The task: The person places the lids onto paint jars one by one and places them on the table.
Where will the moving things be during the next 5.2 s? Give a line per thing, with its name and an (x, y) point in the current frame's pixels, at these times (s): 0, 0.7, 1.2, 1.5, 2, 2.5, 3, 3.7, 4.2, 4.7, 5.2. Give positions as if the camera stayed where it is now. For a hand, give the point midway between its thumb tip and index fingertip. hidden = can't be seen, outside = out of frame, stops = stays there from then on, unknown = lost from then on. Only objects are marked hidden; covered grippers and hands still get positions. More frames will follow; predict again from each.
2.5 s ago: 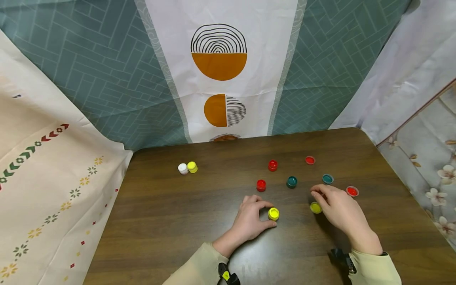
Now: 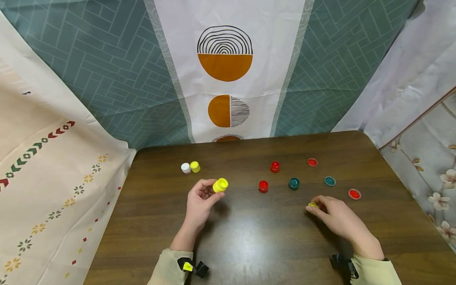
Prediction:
yellow paint jar: (220, 185) (221, 185) (226, 187) (232, 191) (232, 193) (233, 193) (233, 194) stops
yellow jar lid: (313, 205) (305, 199) (279, 177) (242, 183) (237, 188) (240, 189) (239, 192) (239, 192) stops
left hand: (218, 189) (218, 187) (224, 190) (230, 193) (231, 196) (232, 196) (232, 196) stops
right hand: (306, 207) (300, 197) (274, 179) (240, 183) (231, 190) (235, 191) (235, 193) (235, 193) (243, 198) (239, 190) (239, 197)

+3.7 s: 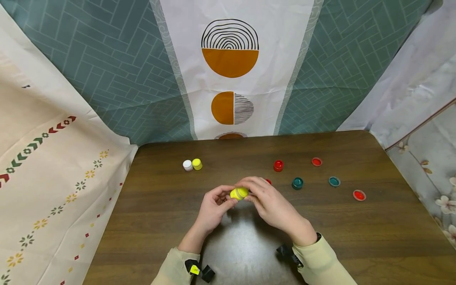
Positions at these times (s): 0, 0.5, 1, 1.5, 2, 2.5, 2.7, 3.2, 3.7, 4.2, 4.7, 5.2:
right hand: (238, 193) (246, 198) (242, 189) (243, 196) (243, 196) (243, 198) (243, 198) (243, 199) (244, 190) (244, 197) stops

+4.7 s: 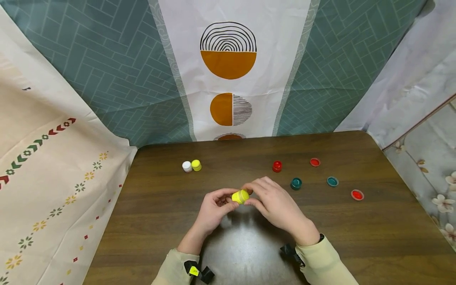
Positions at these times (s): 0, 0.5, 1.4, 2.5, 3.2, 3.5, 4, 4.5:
yellow paint jar: (237, 197) (239, 200) (237, 199) (237, 199) (216, 185) (204, 173) (200, 165) (203, 163)
yellow jar lid: (244, 196) (246, 196) (243, 196) (243, 196) (215, 182) (204, 171) (200, 163) (203, 160)
left hand: (237, 200) (239, 202) (237, 201) (237, 201) (216, 186) (203, 173) (200, 164) (202, 161)
right hand: (242, 198) (244, 200) (240, 200) (239, 200) (268, 178) (283, 175) (282, 179) (280, 182)

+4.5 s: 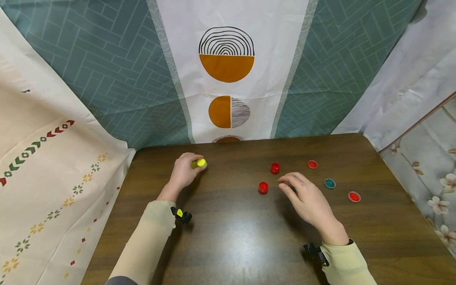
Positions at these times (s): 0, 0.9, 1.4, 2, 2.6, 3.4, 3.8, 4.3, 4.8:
red paint jar: (264, 188) (264, 188) (264, 188) (264, 188) (264, 188) (264, 188) (259, 184) (243, 183) (232, 187)
left hand: (201, 163) (203, 166) (202, 165) (203, 157) (252, 184) (263, 189) (258, 185) (243, 183) (232, 188)
right hand: (278, 184) (276, 189) (277, 189) (279, 194) (313, 193) (314, 198) (316, 194) (358, 185) (351, 194)

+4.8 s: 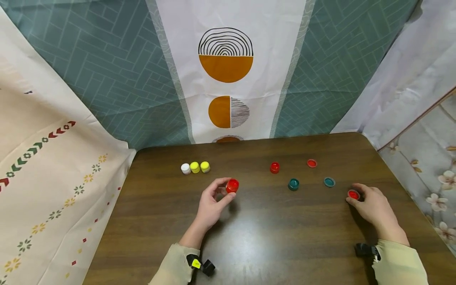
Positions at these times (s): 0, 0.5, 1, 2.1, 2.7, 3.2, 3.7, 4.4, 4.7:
red paint jar: (232, 186) (229, 187) (229, 187) (236, 193) (239, 199) stops
red jar lid: (353, 195) (352, 194) (351, 187) (273, 191) (247, 196) stops
left hand: (232, 187) (229, 189) (228, 190) (234, 195) (239, 200) stops
right hand: (351, 193) (349, 194) (351, 187) (268, 192) (244, 200) stops

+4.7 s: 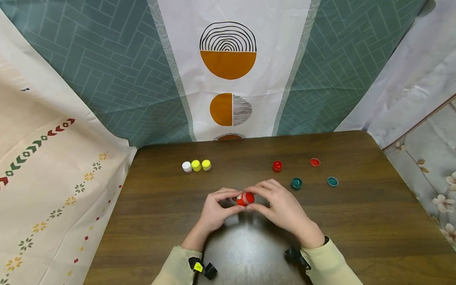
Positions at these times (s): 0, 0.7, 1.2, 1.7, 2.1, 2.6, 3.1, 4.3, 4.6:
right hand: (245, 200) (252, 205) (255, 197) (251, 196) (247, 200) (250, 204) (252, 196) (248, 205) (247, 204)

